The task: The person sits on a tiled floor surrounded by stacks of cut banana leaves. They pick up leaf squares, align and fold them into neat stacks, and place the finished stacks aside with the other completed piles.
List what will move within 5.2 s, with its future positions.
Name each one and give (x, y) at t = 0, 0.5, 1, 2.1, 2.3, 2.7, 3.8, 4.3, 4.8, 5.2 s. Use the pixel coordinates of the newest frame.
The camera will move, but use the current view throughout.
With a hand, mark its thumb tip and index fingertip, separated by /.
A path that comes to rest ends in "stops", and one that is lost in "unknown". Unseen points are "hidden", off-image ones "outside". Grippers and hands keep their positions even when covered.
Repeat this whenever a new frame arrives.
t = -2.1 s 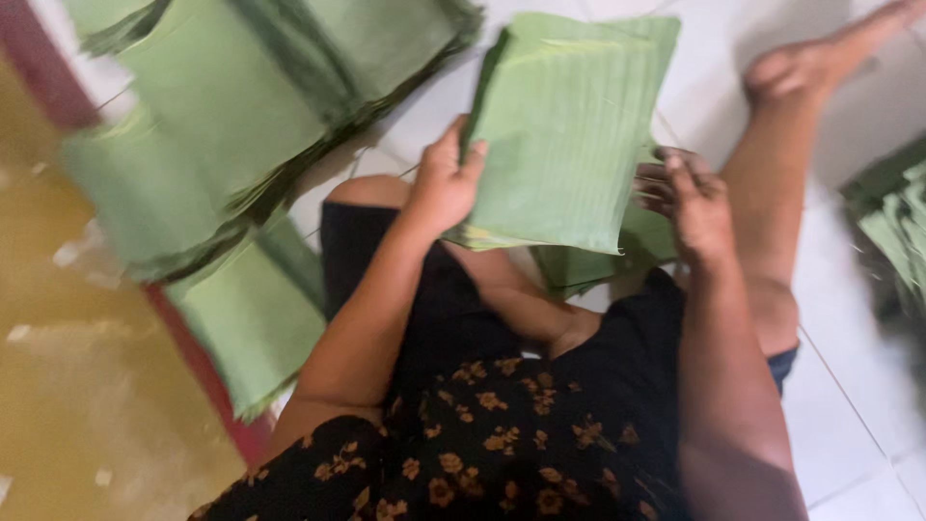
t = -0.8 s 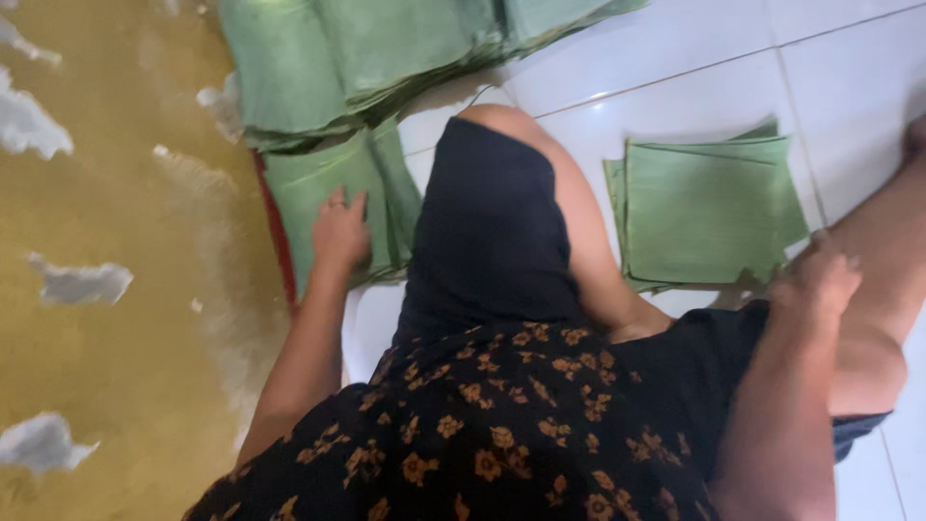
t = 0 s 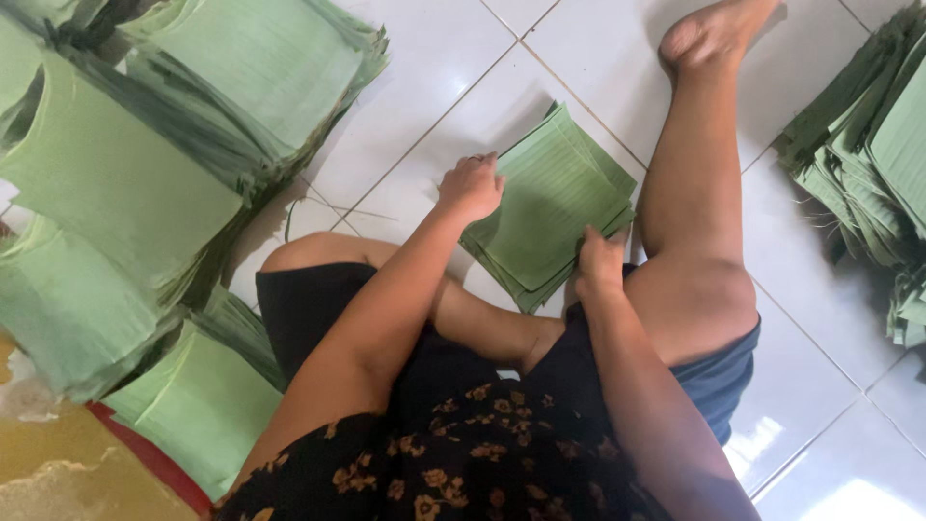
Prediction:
stack of banana leaf squares: (547, 203) (529, 182) (572, 172) (406, 52) (184, 118) (132, 181) (129, 189) stops
stack of banana leaf squares: hidden hidden hidden hidden hidden hidden outside outside (924, 77) (533, 118)
left hand: (504, 178)/(494, 154) (505, 183)/(491, 152) (526, 180)/(531, 144) (345, 109)/(332, 87) (172, 166)/(143, 157) (132, 220)/(97, 207) (272, 196)/(276, 166) (484, 202)/(497, 184) (557, 205)/(541, 129) (500, 164)/(493, 110)
right hand: (589, 219)/(601, 215) (569, 205)/(568, 204) (597, 187)/(621, 153) (616, 189)/(613, 174) (615, 189)/(613, 174) (587, 217)/(584, 199) (800, 189)/(905, 131) (835, 160)/(909, 127) outside (637, 128)/(608, 114)

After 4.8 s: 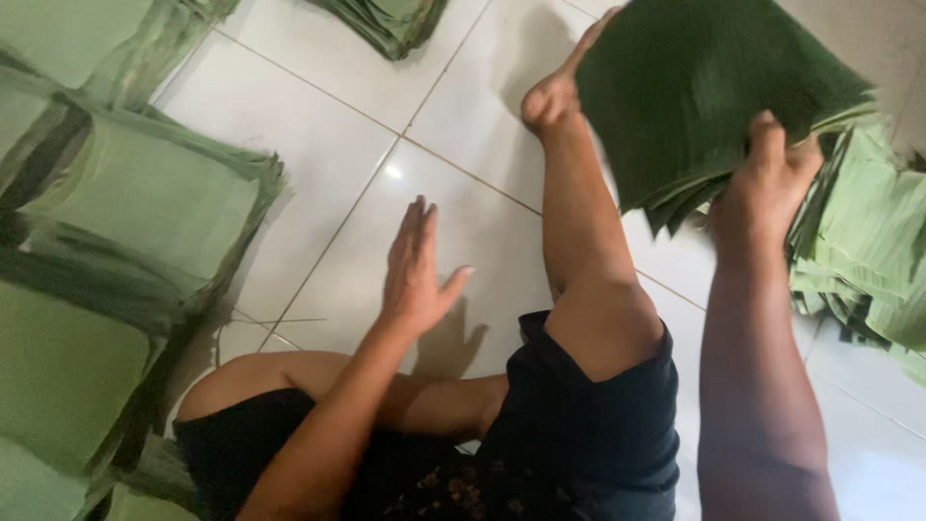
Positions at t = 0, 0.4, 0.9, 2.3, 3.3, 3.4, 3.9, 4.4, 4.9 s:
stack of banana leaf squares: (709, 101) (404, 206) (440, 210) (438, 213) (417, 248) (450, 245) (291, 222) (355, 209) (377, 235)
single banana leaf square: hidden hidden hidden hidden hidden (258, 281) (494, 105) (344, 204) (344, 204)
left hand: (466, 268)/(428, 208) (396, 248)/(370, 208) (398, 241)/(370, 199) (404, 236)/(398, 216) (417, 243)/(411, 223) (415, 240)/(410, 222) (286, 244)/(269, 209) (318, 234)/(309, 221) (350, 247)/(352, 233)
right hand: (760, 121)/(766, 116) (501, 192)/(479, 184) (475, 233)/(477, 208) (471, 219)/(471, 209) (428, 201)/(427, 190) (462, 167)/(466, 155) (644, 81)/(639, 81) (410, 255)/(456, 166) (436, 220)/(437, 181)

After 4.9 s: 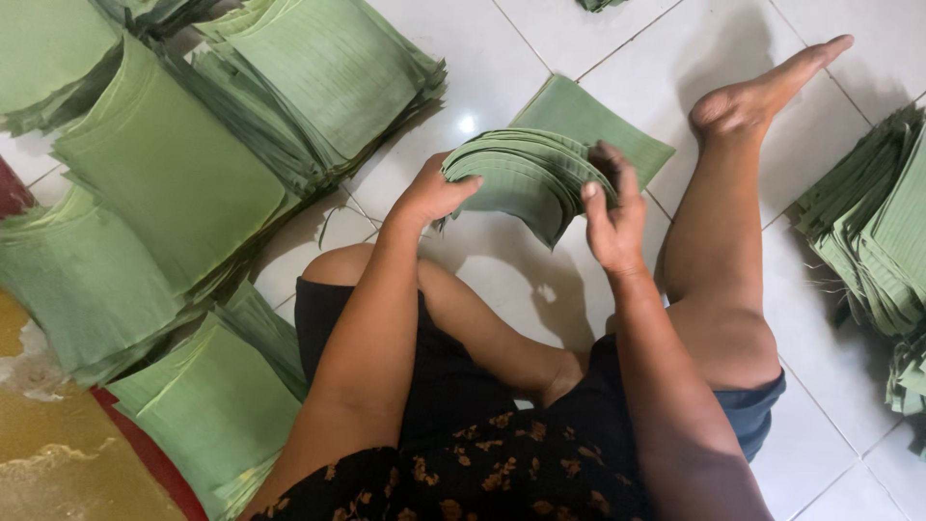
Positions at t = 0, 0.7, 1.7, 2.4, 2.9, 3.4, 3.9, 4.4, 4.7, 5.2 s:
stack of banana leaf squares: (524, 177) (532, 182) (518, 190) (524, 211) (486, 157) (462, 152) (557, 184) (575, 186) (585, 187) (563, 196)
thin bunch of banana leaf squares: hidden hidden hidden (607, 146) (595, 146) (585, 146) stops
left hand: (479, 179)/(481, 167) (487, 182)/(485, 175) (495, 185)/(500, 154) (496, 190)/(503, 141) (440, 158)/(446, 135) (421, 163)/(427, 132) (506, 186)/(516, 152) (512, 191)/(519, 178) (526, 200)/(532, 173) (517, 195)/(521, 178)
right hand: (587, 184)/(604, 146) (605, 166)/(609, 149) (545, 164)/(549, 154) (661, 129)/(679, 117) unknown

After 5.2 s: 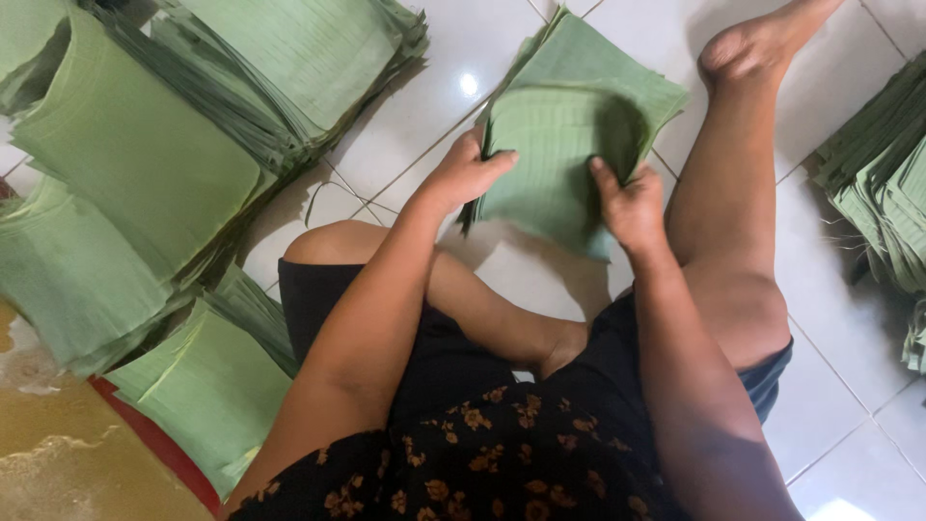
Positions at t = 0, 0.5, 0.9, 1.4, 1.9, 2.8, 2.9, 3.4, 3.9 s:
stack of banana leaf squares: (557, 159) (575, 205) (162, 341) (242, 366) (211, 391) stops
stack of banana leaf squares: hidden hidden hidden hidden hidden outside outside outside (779, 129)
left hand: (510, 159)/(514, 141) (502, 179)/(500, 140) (121, 321)/(99, 294) (212, 373)/(187, 360) (289, 336)/(238, 313) (321, 217)/(294, 190) (316, 220)/(290, 197) (334, 219)/(312, 195) (641, 261)/(647, 187)
right hand: (596, 167)/(596, 167) (609, 198)/(602, 192) (675, 236)/(665, 218) (630, 237)/(632, 218) (645, 238)/(654, 218) (845, 209)/outside (832, 211)/outside (915, 197)/outside (893, 200)/(883, 178)

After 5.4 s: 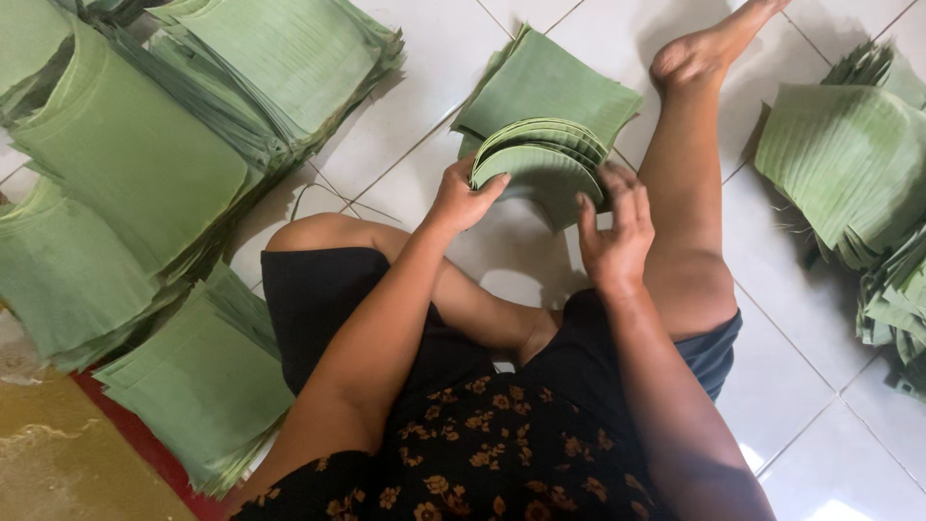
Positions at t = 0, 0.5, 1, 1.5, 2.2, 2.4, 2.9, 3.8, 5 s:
stack of banana leaf squares: (541, 162) (545, 172) (538, 174) (438, 148) (523, 160) (551, 165) (517, 175) (535, 171) (529, 180)
left hand: (505, 178)/(506, 156) (504, 178)/(507, 158) (511, 181)/(505, 149) (406, 156)/(415, 118) (480, 154)/(479, 140) (495, 166)/(494, 139) (510, 186)/(511, 148) (481, 172)/(477, 168) (490, 175)/(489, 162)
right hand: (583, 197)/(603, 169) (592, 172)/(598, 139) (562, 123)/(569, 111) outside/(771, 1) (632, 118)/(597, 115) (626, 127)/(588, 124) (536, 163)/(535, 141) (626, 110)/(635, 111) (703, 47)/(711, 65)

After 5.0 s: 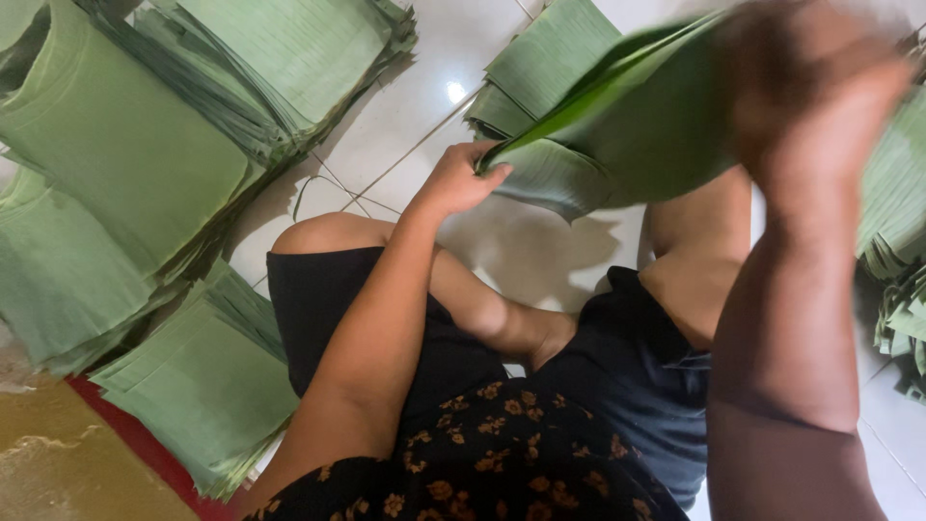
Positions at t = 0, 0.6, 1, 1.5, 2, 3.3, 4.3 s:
stack of banana leaf squares: (547, 177) (463, 156) (468, 154) (456, 159) (485, 180) (540, 177) (549, 180)
left hand: (505, 170)/(504, 155) (415, 155)/(418, 124) (415, 151)/(414, 126) (432, 126)/(438, 109) (453, 132)/(455, 135) (492, 160)/(494, 141) (506, 182)/(515, 142)
right hand: (758, 45)/(766, 66) (659, 99)/(662, 92) (630, 105)/(644, 85) (623, 149)/(625, 144) (570, 204)/(563, 196) (584, 178)/(595, 157) (556, 211)/(586, 162)

